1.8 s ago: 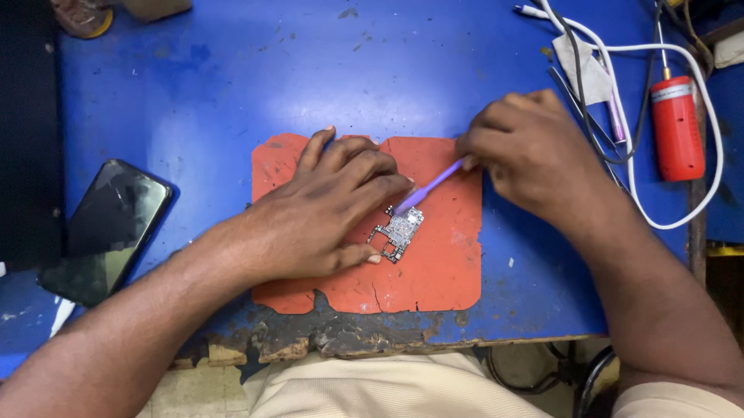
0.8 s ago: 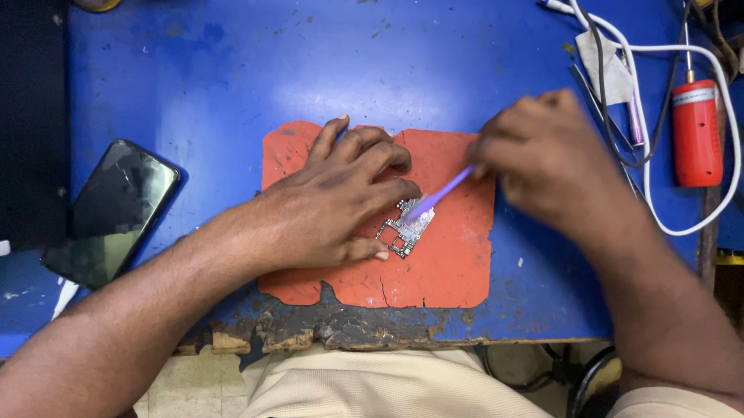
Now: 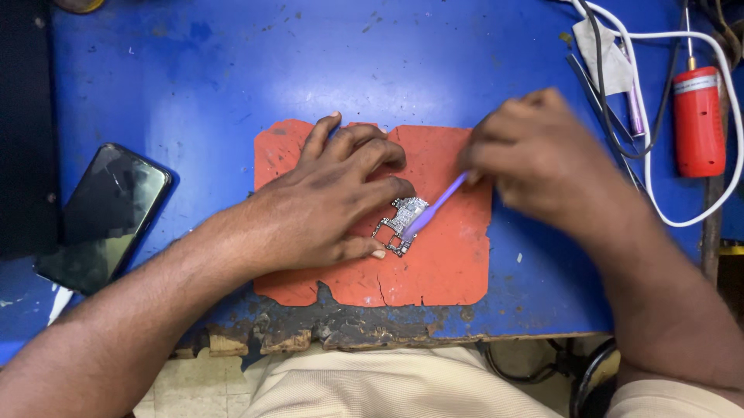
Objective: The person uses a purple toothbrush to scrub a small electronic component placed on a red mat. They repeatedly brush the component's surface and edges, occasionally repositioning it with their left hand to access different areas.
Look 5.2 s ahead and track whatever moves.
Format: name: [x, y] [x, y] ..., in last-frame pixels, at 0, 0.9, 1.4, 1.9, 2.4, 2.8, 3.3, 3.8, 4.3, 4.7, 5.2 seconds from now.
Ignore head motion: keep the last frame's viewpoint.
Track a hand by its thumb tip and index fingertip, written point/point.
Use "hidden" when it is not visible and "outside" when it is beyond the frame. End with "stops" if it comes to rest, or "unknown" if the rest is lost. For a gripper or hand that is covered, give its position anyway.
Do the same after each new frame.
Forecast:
purple toothbrush: [443, 199] [424, 228] [447, 175] [418, 208] [438, 182] [418, 208] [445, 175] [426, 208] [439, 200] [422, 232] [456, 188]
left hand: [371, 264]/[409, 194] [371, 258]/[410, 192] [372, 261]/[410, 187] [372, 262]/[411, 186] [372, 260]/[412, 182] [376, 263]/[413, 176] [372, 262]/[412, 178] [373, 266]/[409, 189] [371, 266]/[410, 196] stops
right hand: [497, 175]/[473, 179] [474, 196]/[457, 195] [484, 151]/[472, 155] [476, 173]/[452, 172] [476, 167]/[467, 164] [479, 174]/[458, 176] [488, 151]/[470, 157] [486, 177]/[462, 177] [493, 178]/[473, 180] [475, 201]/[454, 195] [493, 164]/[472, 168]

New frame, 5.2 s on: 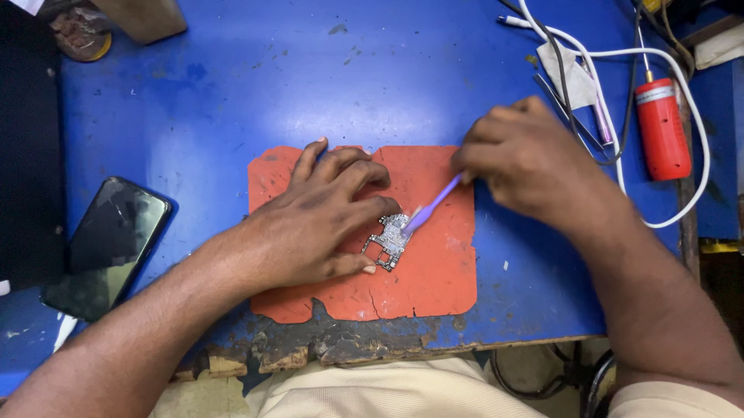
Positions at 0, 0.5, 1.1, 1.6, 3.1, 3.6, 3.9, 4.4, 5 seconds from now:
purple toothbrush: [437, 201] [410, 241] [487, 121] [471, 158] [429, 203] [430, 209] [432, 206] [411, 234] [409, 231]
small phone circuit board: [388, 242] [390, 241] [407, 226] [393, 212] [395, 235] stops
left hand: [365, 277]/[393, 212] [366, 274]/[398, 210] [388, 252]/[385, 221] [396, 217]/[388, 177] [364, 240]/[393, 206] [363, 238]/[398, 200] [359, 240]/[398, 203] [361, 236]/[396, 204] [364, 236]/[397, 206]
right hand: [470, 177]/[450, 181] [454, 211]/[437, 206] [490, 110]/[508, 103] [474, 134]/[486, 130] [452, 179]/[458, 175] [458, 184]/[468, 178] [460, 179]/[472, 175] [445, 194]/[459, 190] [454, 189]/[459, 184]

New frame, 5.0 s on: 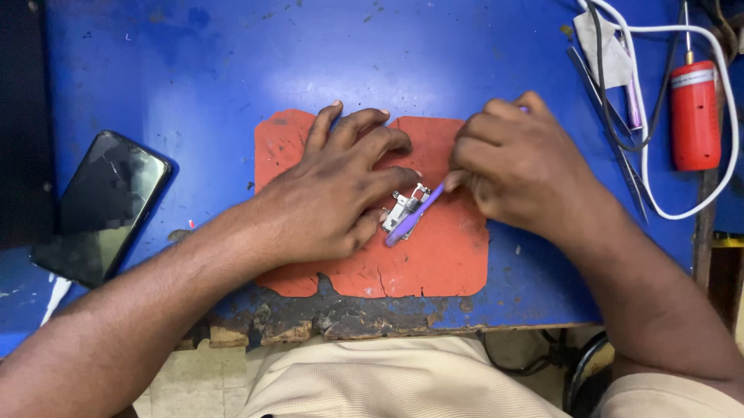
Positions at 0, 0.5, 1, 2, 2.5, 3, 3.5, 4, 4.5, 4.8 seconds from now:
purple toothbrush: [421, 210] [443, 176] [422, 193] [439, 179] [404, 220] [435, 172] [417, 197] [411, 202] [436, 172] [428, 184]
right hand: [471, 168]/[479, 163] [473, 153]/[484, 149] [465, 166]/[470, 165] [466, 158]/[482, 154] [464, 181]/[459, 174] [464, 155]/[471, 149] [470, 179]/[459, 177] [476, 182]/[462, 178] [463, 158]/[464, 155] [468, 168]/[461, 164]

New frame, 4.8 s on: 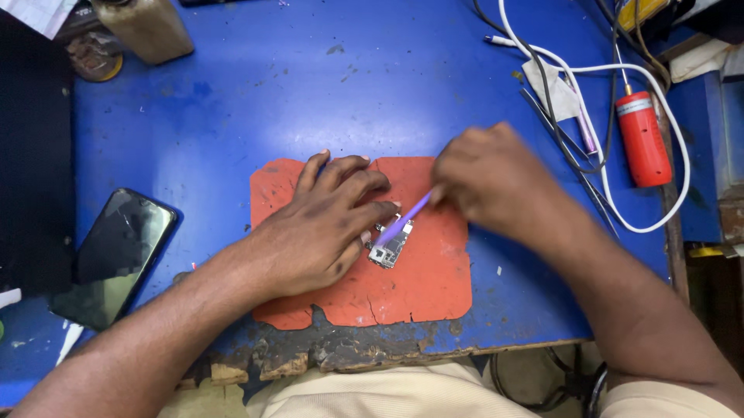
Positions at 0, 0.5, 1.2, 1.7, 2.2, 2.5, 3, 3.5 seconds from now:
purple toothbrush: [408, 216] [390, 243] [390, 236] [411, 205] [412, 229] [430, 212] [418, 224] [407, 221]
right hand: [443, 199]/[435, 196] [450, 215]/[435, 212] [440, 208]/[438, 204] [436, 190]/[442, 185] [465, 205]/[448, 204] [466, 185]/[465, 182] [460, 188]/[463, 187] [437, 195]/[436, 194]

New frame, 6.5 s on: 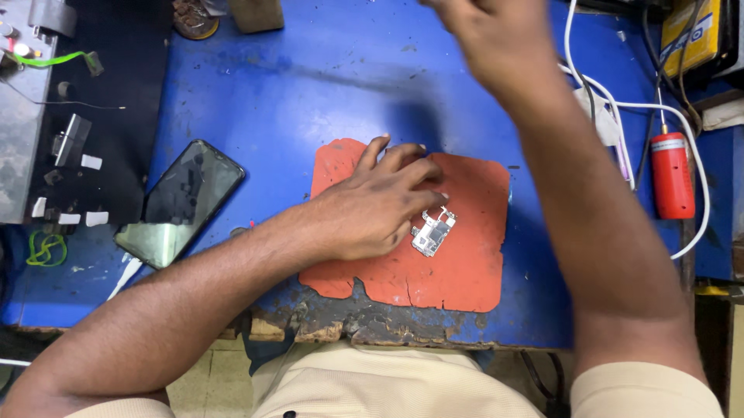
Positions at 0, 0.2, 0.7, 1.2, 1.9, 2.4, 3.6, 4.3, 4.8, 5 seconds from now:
purple toothbrush: hidden [497, 76] [479, 225] [467, 227] [466, 221] [466, 219] [473, 218] [459, 226] [472, 213] [474, 212]
right hand: outside/[440, 4] [528, 86]/[534, 71] [512, 216]/[512, 194] [502, 214]/[504, 195] [503, 212]/[509, 199] [504, 213]/[506, 200] [507, 212]/[505, 196] [501, 215]/[505, 203] stops

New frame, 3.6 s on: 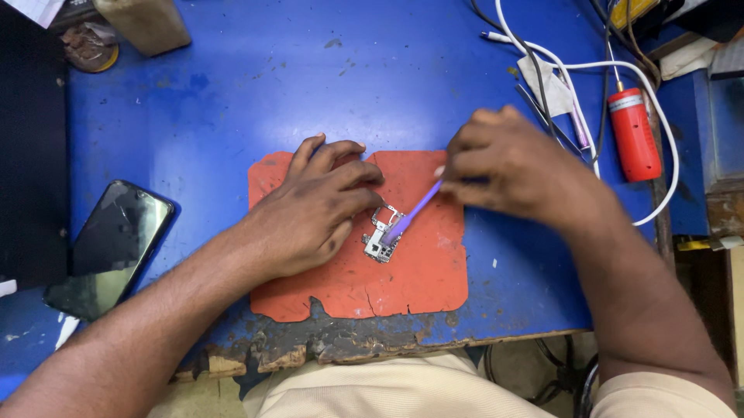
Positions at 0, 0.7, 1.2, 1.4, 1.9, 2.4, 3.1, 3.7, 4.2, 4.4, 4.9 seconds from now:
purple toothbrush: [418, 208] [405, 219] [416, 204] [418, 202] [404, 222] [417, 202] [409, 223] [409, 226] [414, 206] [417, 197] [397, 233]
right hand: [452, 197]/[447, 180] [447, 201]/[449, 187] [445, 196]/[446, 180] [444, 200]/[447, 186] [446, 203]/[450, 190] [445, 197]/[447, 181] [450, 204]/[452, 190] [449, 205]/[451, 191] [444, 195]/[448, 180] [447, 197]/[447, 185] [439, 212]/[441, 196]

